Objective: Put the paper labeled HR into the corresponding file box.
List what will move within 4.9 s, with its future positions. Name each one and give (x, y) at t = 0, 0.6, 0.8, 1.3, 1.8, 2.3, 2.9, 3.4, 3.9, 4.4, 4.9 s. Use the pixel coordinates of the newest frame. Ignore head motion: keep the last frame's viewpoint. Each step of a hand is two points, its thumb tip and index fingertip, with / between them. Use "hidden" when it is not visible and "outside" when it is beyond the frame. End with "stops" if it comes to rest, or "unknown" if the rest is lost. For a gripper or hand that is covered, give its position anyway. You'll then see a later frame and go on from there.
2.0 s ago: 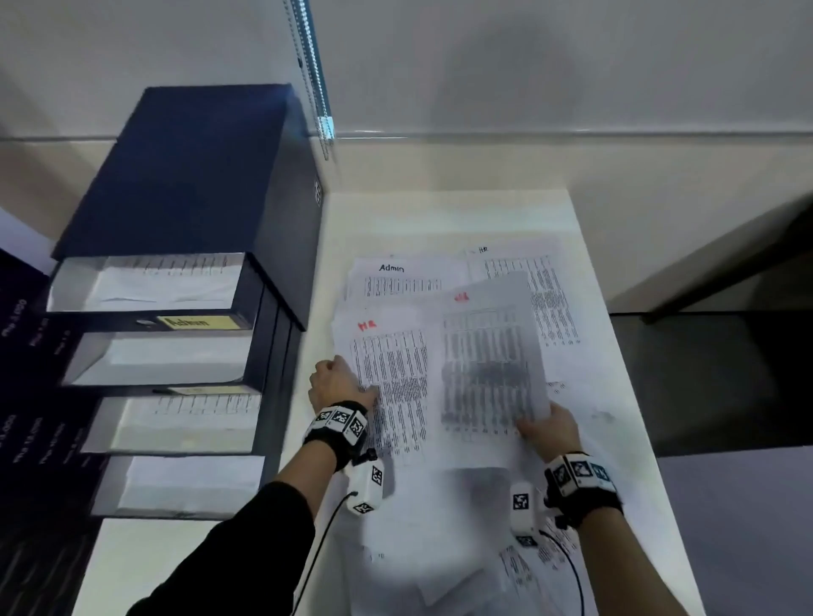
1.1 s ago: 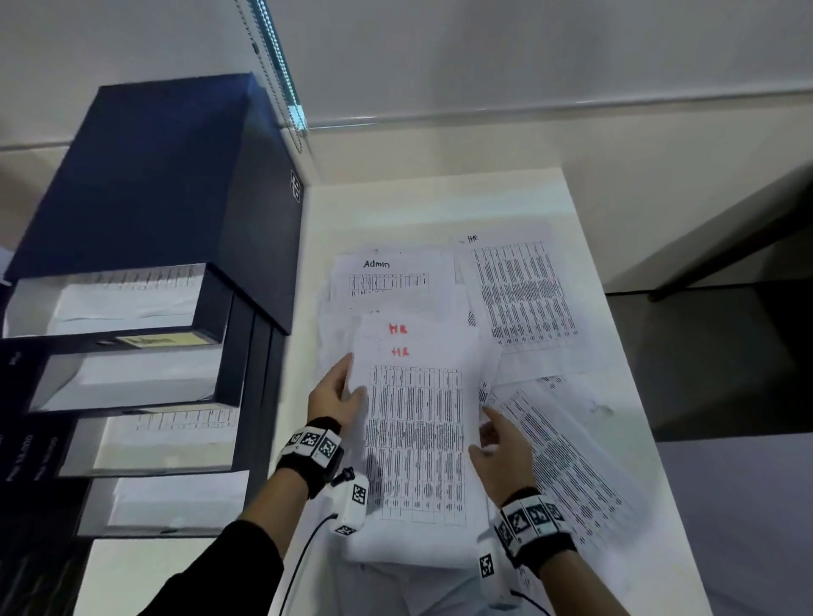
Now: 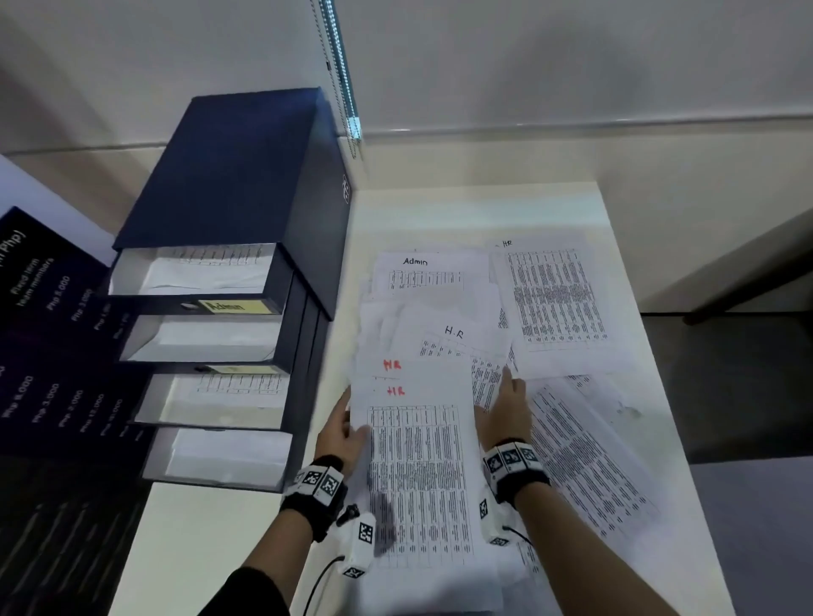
stack of papers labeled HR in red: (417, 476) (428, 488) (431, 493) (405, 477) (390, 478) (391, 458) (400, 456) (391, 463) (408, 442) (449, 429) (414, 395)
left hand: (364, 428)/(351, 389) (373, 462)/(375, 450) (379, 460)/(374, 456) (380, 435)/(377, 417) (365, 434)/(348, 412) (360, 413)/(350, 409) (362, 432)/(357, 418) (345, 443)/(355, 427) (370, 425)/(382, 421) (419, 392)/(411, 385) (369, 365)/(338, 324)
right hand: (478, 409)/(507, 371) (485, 422)/(491, 380) (480, 411)/(489, 392) (475, 452)/(474, 459) (483, 421)/(494, 392) (464, 399)/(489, 370) (462, 382)/(489, 358) (456, 404)/(458, 400) (457, 416)/(454, 414) (522, 399)/(503, 391) (458, 406)/(467, 417)

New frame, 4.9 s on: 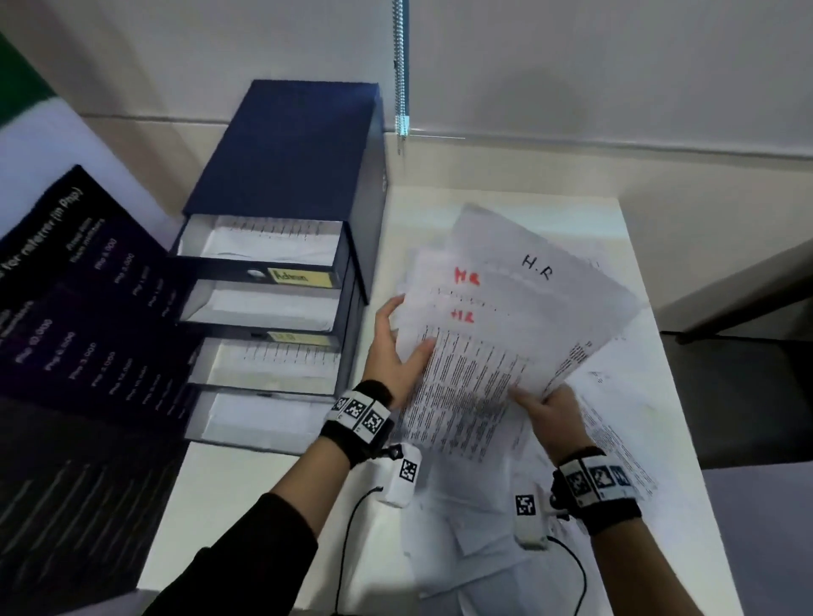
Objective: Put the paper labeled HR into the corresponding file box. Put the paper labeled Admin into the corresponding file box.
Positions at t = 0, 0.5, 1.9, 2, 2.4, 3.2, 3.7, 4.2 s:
stack of papers labeled HR in red: (476, 368) (461, 370) (268, 418) (257, 402) (258, 347) (289, 307) (256, 307) (256, 307)
stack of papers labeled Admin: (420, 374) (420, 374) (420, 374) (420, 374) (420, 374) (420, 374) (420, 374) (441, 387)
left hand: (431, 340)/(402, 301) (421, 372)/(406, 349) (187, 406)/(175, 372) (155, 411)/(144, 381) (133, 377)/(136, 352) (275, 322)/(280, 330) (319, 324)/(309, 334) (406, 419)/(385, 405)
right hand: (507, 385)/(513, 397) (517, 398)/(515, 376) (267, 416)/(268, 406) (259, 401)/(258, 393) (273, 336)/(264, 348) (302, 310)/(298, 308) (464, 430)/(507, 422) (465, 439)/(507, 407)

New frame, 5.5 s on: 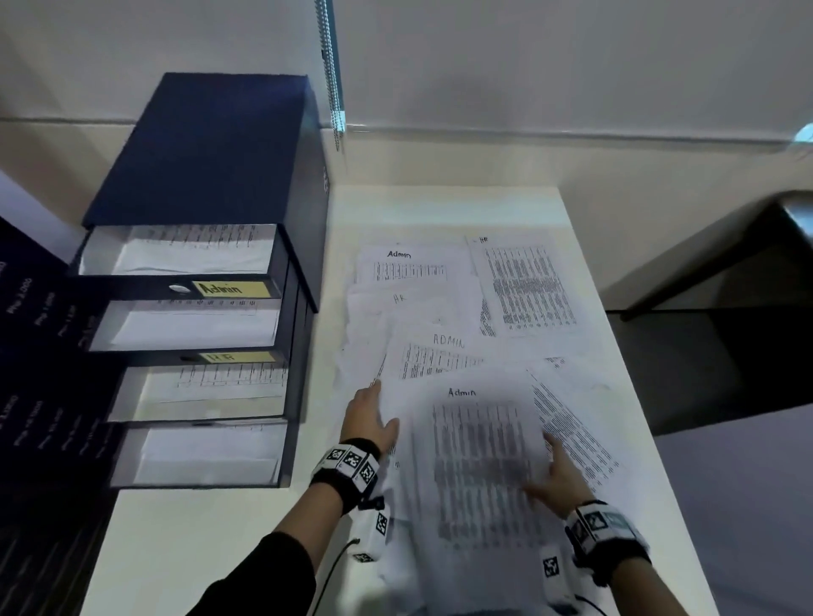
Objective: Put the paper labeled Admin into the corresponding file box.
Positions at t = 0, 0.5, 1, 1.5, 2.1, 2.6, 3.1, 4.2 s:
stack of papers labeled Admin: (483, 470) (499, 443) (535, 435) (533, 436) (511, 425) (489, 417) (461, 422) (450, 403)
left hand: (397, 419)/(375, 382) (394, 420)/(391, 410) (392, 446)/(388, 432) (381, 364)/(375, 371) (374, 413)/(371, 388) (470, 412)/(449, 412) (395, 412)/(383, 402) (390, 399)/(364, 388)
right hand: (511, 485)/(534, 437) (546, 450)/(547, 447) (578, 455)/(580, 453) (590, 455)/(590, 448) (557, 445)/(553, 436) (523, 442)/(530, 427) (491, 450)/(500, 442) (475, 421)/(488, 422)

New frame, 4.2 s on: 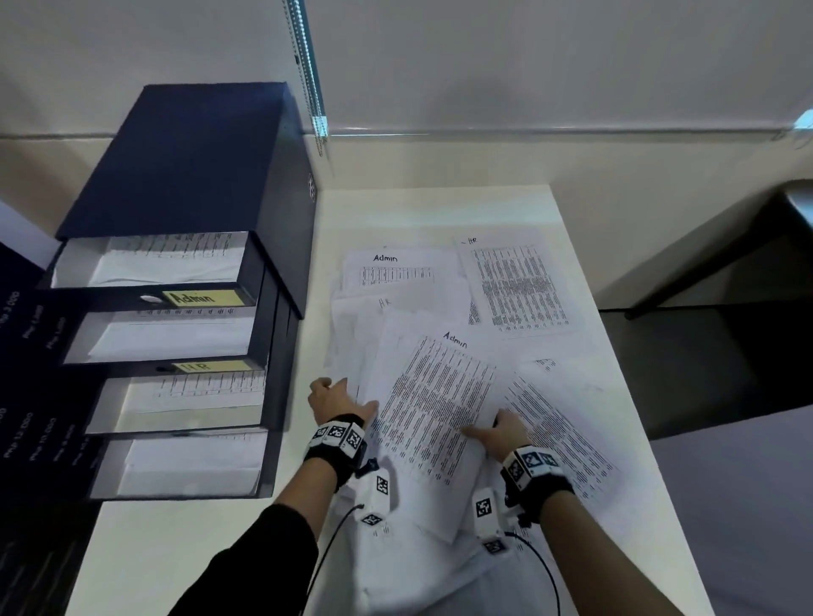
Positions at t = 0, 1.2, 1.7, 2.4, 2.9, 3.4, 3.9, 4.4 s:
stack of papers labeled Admin: (434, 409) (485, 403) (500, 420) (502, 455) (475, 451) (476, 451) (474, 449) (470, 447)
left hand: (373, 406)/(348, 395) (381, 378)/(381, 366) (358, 392)/(334, 367) (382, 373)/(385, 352) (399, 404)/(395, 396) (387, 378)/(375, 377) (426, 409)/(425, 396) (382, 380)/(371, 373)
right hand: (461, 427)/(473, 427) (503, 424)/(504, 423) (524, 430)/(533, 426) (524, 445)/(530, 443) (492, 435)/(499, 417) (490, 433)/(507, 404) (493, 434)/(503, 418) (486, 434)/(496, 417)

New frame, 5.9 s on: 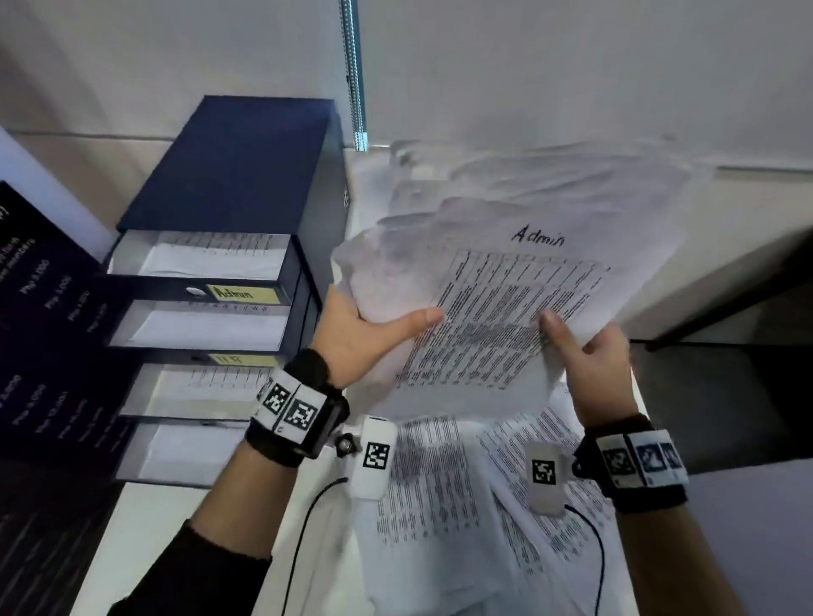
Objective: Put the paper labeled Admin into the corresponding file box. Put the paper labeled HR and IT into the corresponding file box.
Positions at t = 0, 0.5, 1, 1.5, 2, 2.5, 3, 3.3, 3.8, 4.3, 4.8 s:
stack of papers labeled Admin: (498, 311) (450, 339) (455, 351) (356, 295) (170, 345) (127, 297) (73, 274) (147, 275) (170, 252) (217, 257) (205, 258)
left hand: (429, 314)/(409, 278) (408, 334)/(387, 306) (414, 350)/(406, 338) (249, 268)/(250, 257) (48, 357)/(59, 348) outside outside (11, 289)/(33, 274) (101, 242)/(103, 241) (207, 248)/(213, 267) (351, 445)/(350, 420)
right hand: (548, 319)/(548, 308) (493, 338)/(503, 321) (482, 377)/(501, 359) (429, 259)/(424, 243) (232, 335)/(230, 312) (205, 309)/(199, 293) (180, 295)/(161, 291) (209, 259)/(253, 254) (225, 261)/(219, 254) (282, 267)/(275, 264) (426, 467)/(476, 448)

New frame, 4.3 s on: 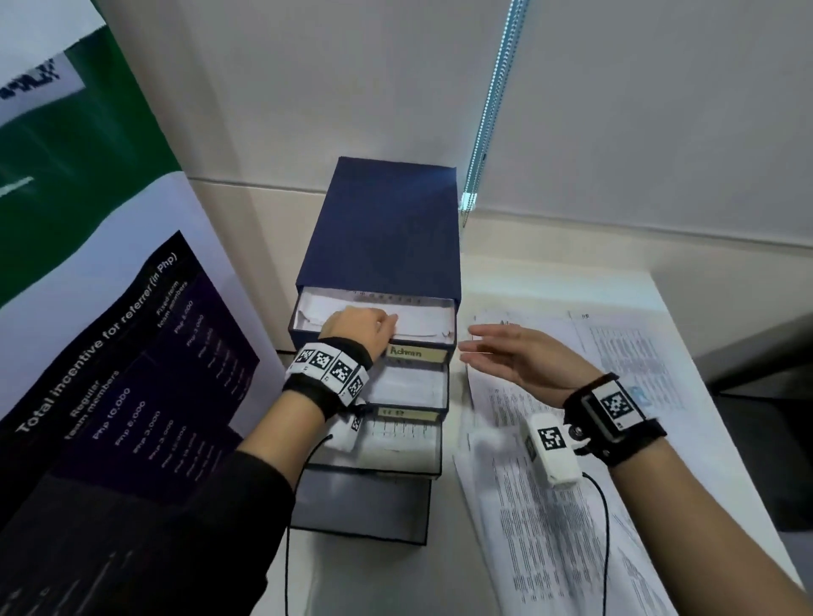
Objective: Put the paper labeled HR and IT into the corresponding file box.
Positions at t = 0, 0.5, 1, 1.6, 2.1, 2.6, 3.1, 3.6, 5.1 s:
printed paper labeled IT: (546, 527) (546, 527) (563, 514) (575, 537) (590, 457) (546, 433) (555, 437) (597, 474) (552, 502)
printed sheets with faint HR label: hidden (533, 414) (533, 414) (533, 414) (533, 414) (513, 403) (522, 443) (544, 456) (357, 596)
left hand: (394, 313)/(386, 327) (507, 505)/(491, 477) (537, 505)/(531, 502) (511, 508)/(480, 493) (506, 440)/(480, 425) (501, 386)/(491, 377) (520, 400)/(484, 391) (520, 428)/(506, 428) (287, 513)/(289, 508)
right hand: (487, 342)/(472, 336) (560, 527)/(604, 510) (619, 515)/(624, 522) (623, 525)/(623, 527) (657, 452)/(640, 445) (596, 422)/(592, 418) (614, 425)/(607, 425) (658, 475)/(652, 477) (609, 529)/(608, 523)

